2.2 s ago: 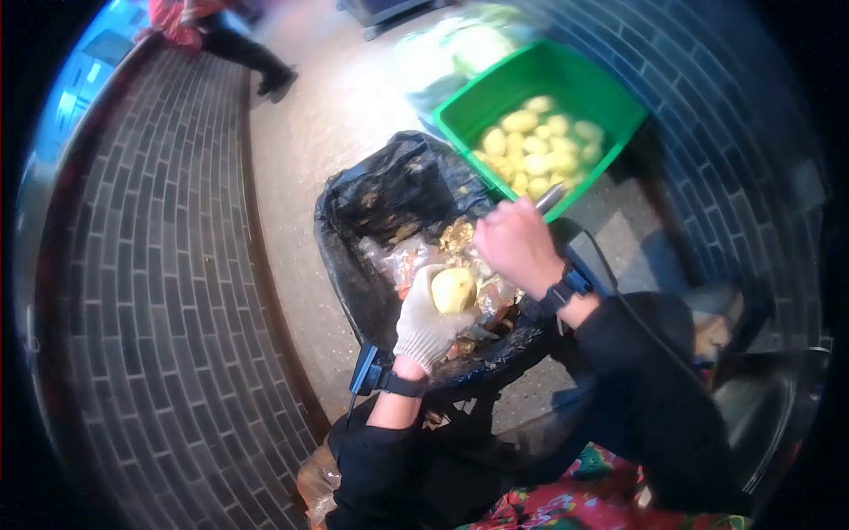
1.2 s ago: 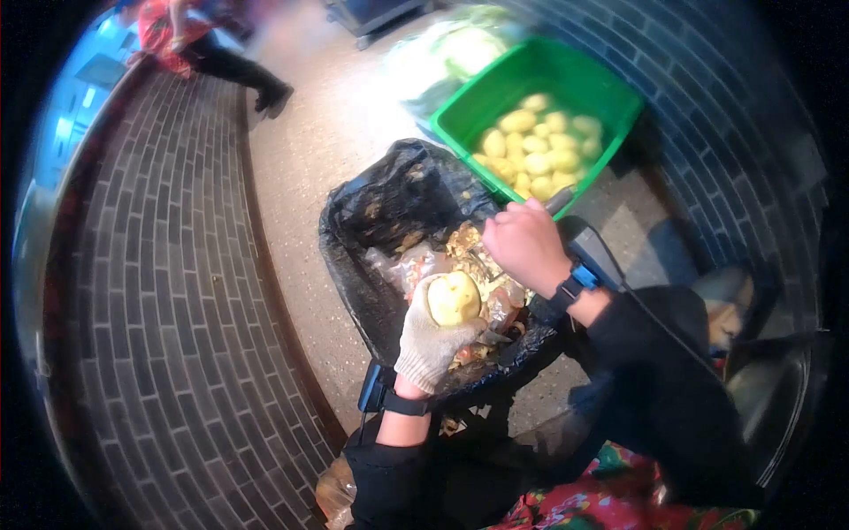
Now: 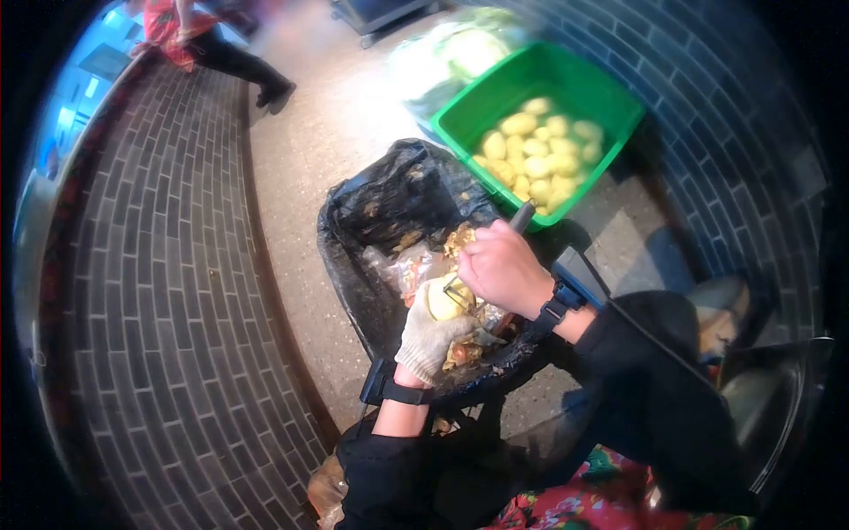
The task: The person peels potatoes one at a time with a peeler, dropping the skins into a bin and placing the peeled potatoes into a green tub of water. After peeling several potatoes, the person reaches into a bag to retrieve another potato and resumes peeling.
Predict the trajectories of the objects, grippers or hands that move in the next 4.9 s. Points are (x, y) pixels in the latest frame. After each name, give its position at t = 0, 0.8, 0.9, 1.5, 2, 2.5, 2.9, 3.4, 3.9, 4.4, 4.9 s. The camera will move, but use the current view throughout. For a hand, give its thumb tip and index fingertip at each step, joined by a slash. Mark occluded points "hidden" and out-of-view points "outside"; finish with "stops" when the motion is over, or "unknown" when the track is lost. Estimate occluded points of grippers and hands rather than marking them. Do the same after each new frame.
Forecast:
metal vegetable peeler: (488, 252) (497, 257) (519, 230) (523, 230) (519, 230) (523, 229) (496, 257) (517, 233) (510, 252) (503, 280) (545, 272)
peeled yellow potato: (448, 297) (449, 299) (451, 303) (442, 302) (449, 307) (443, 305) (440, 301) (433, 296) (412, 300) (390, 333) (409, 347)
left hand: (476, 322)/(457, 282) (477, 316)/(442, 279) (480, 320)/(445, 282) (466, 315)/(438, 276) (471, 320)/(447, 283) (472, 317)/(438, 279) (468, 313)/(432, 277) (469, 310)/(432, 275) (437, 311)/(408, 284) (382, 325)/(388, 308) (346, 349)/(411, 320)
right hand: (461, 258)/(476, 271) (464, 252)/(481, 270) (471, 245)/(489, 261) (479, 234)/(493, 250) (478, 231)/(493, 248) (477, 236)/(491, 251) (461, 255)/(476, 273) (469, 241)/(480, 256) (462, 276)/(494, 281) (464, 302)/(488, 302) (501, 290)/(512, 305)

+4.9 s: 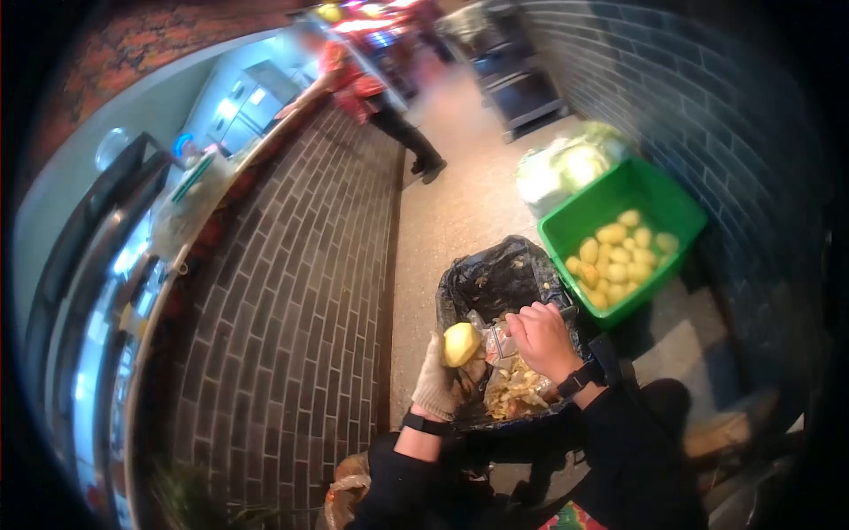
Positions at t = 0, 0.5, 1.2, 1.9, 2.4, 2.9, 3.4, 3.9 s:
metal vegetable peeler: (540, 319) (536, 325) (528, 330) (537, 329) (542, 312) (548, 315) (510, 351) (511, 369)
peeled yellow potato: (460, 343) (488, 357) (441, 365) (497, 332) (593, 289) hidden hidden hidden
left hand: (428, 330)/(467, 330) (488, 357)/(502, 340) (465, 378)/(449, 348) (507, 336)/(503, 322) (599, 298)/(587, 278) (519, 306)/(525, 287) (354, 427)/(344, 417) (343, 517)/(335, 513)
right hand: (510, 320)/(520, 335) (510, 321)/(516, 331) (504, 325)/(517, 337) (506, 336)/(516, 315) (518, 311)/(527, 300) (521, 311)/(532, 302) (505, 354)/(511, 353) (510, 376)/(512, 367)

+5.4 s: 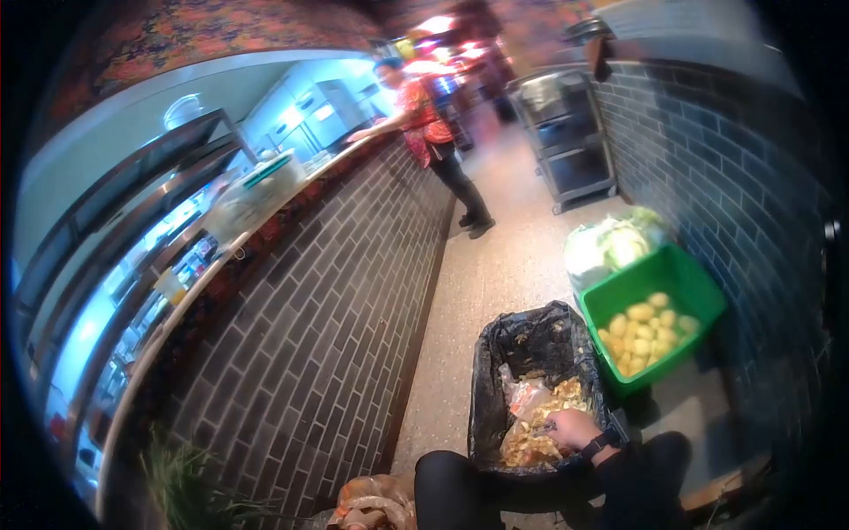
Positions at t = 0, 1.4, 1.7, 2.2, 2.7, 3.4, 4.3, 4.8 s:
metal vegetable peeler: (552, 427) (540, 357) (539, 364) (538, 364) (532, 360) (510, 379) (508, 384) (533, 356)
brown-skinned potato: hidden (522, 363) (517, 364) (504, 356) (510, 359) (491, 358) (494, 361) (502, 358)
left hand: (380, 511)/(380, 504) (514, 347)/(522, 349) (510, 354)/(515, 351) (510, 350)/(506, 346) (499, 342)/(513, 346) (469, 345)/(493, 345) (482, 349)/(495, 349) (480, 341)/(505, 344)
right hand: (546, 433)/(549, 425) (544, 361)/(547, 368) (541, 368)/(544, 374) (542, 366)/(543, 373) (537, 367)/(540, 375) (514, 383)/(520, 389) (512, 391)/(516, 394) (535, 361)/(540, 366)

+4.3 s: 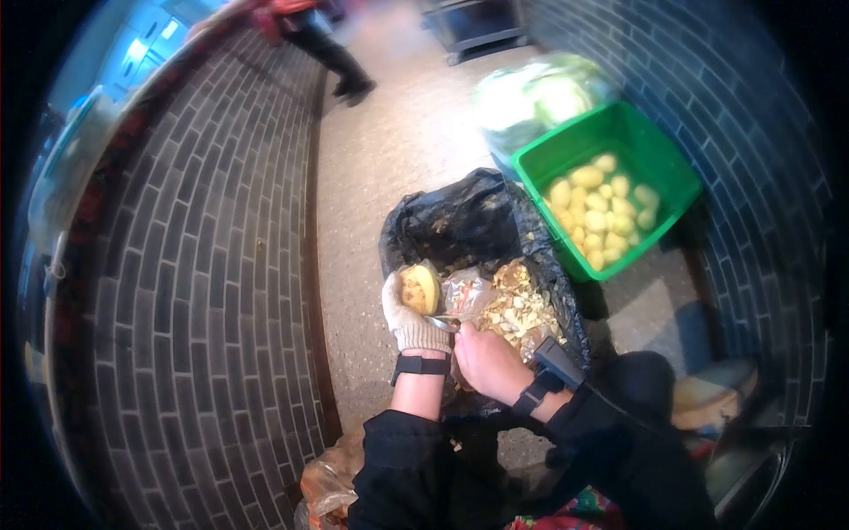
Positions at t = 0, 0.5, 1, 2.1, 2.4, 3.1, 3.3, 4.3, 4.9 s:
metal vegetable peeler: (451, 327) (484, 279) (483, 279) (474, 283) (478, 282) (462, 303) (456, 317) (483, 281) (470, 300)
brown-skinned potato: (418, 290) (431, 287) (439, 290) (439, 291) (445, 293) (411, 288) (422, 289) (447, 295) (423, 287)
left hand: (394, 275)/(413, 268) (388, 267)/(429, 261) (412, 261)/(439, 263) (414, 263)/(438, 261) (427, 262)/(431, 261) (380, 268)/(409, 268) (398, 274)/(411, 275) (439, 267)/(446, 262) (402, 263)/(419, 264)
right hand: (462, 339)/(468, 340) (490, 289)/(498, 294) (490, 286)/(498, 292) (485, 286)/(491, 291) (485, 290)/(492, 295) (467, 316)/(473, 318) (459, 327)/(469, 329) (488, 291)/(497, 297) (477, 312)/(486, 317)

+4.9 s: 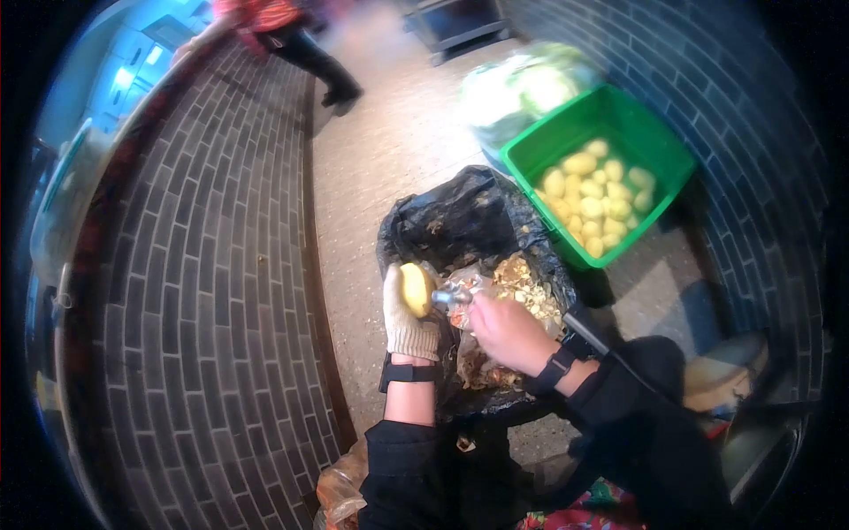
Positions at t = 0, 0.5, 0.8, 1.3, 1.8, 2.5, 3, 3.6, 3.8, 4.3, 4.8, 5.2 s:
metal vegetable peeler: (463, 299) (470, 285) (465, 298) hidden hidden (453, 282) (434, 322) (448, 314) (421, 342) (423, 340) stops
brown-skinned potato: (417, 290) (447, 298) (445, 299) (418, 304) (414, 290) (425, 291) (386, 300) (394, 313) (370, 319) stops
left hand: (393, 268)/(411, 267) (433, 275)/(441, 270) (443, 288)/(434, 276) (408, 288)/(402, 290) (393, 278)/(410, 262) (397, 268)/(417, 268) (352, 291)/(389, 284) (352, 302)/(397, 279) (338, 313)/(376, 292) (333, 312)/(370, 293) (339, 309)/(376, 293) (337, 310)/(378, 293)
right hand: (470, 311)/(481, 315) (478, 296)/(487, 303) (475, 313)/(486, 322) (443, 348)/(451, 344) (462, 315)/(465, 312) (465, 289)/(464, 281) (440, 340)/(445, 334) (448, 320)/(458, 301) (423, 319)/(426, 311) unknown

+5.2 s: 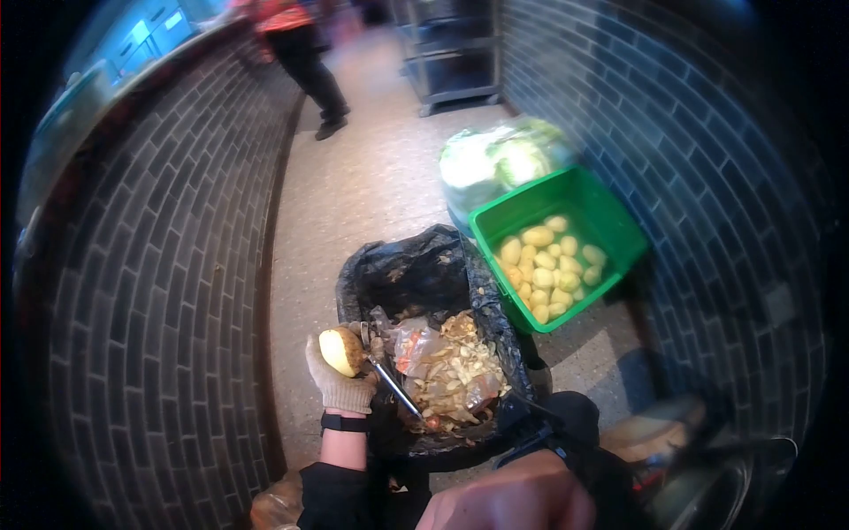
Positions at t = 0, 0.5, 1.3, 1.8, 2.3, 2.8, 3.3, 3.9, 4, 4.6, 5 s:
metal vegetable peeler: (389, 378) (388, 377) (395, 359) (422, 311) (404, 338) (381, 372) (396, 336) (392, 375) (386, 381) (393, 349) (398, 348)
brown-skinned potato: (341, 351) (342, 352) (352, 344) (363, 342) (371, 349) (337, 333) (363, 340) (346, 340) (342, 336) (342, 338) (352, 337)
left hand: (306, 338)/(349, 329) (309, 338)/(350, 329) (319, 332)/(353, 319) (327, 327)/(362, 320) (355, 318)/(368, 316) (309, 319)/(328, 320) (344, 314)/(356, 313) (321, 326)/(340, 326) (313, 321)/(330, 322) (311, 322)/(336, 319) (325, 320)/(349, 318)
right hand: outside outside (405, 376)/(406, 365) (429, 336)/(437, 333) (421, 351)/(410, 331) (397, 387)/(390, 370) (412, 353)/(406, 332) (399, 387)/(399, 363) (392, 397)/(392, 373) (407, 371)/(405, 353) (408, 366)/(406, 345)

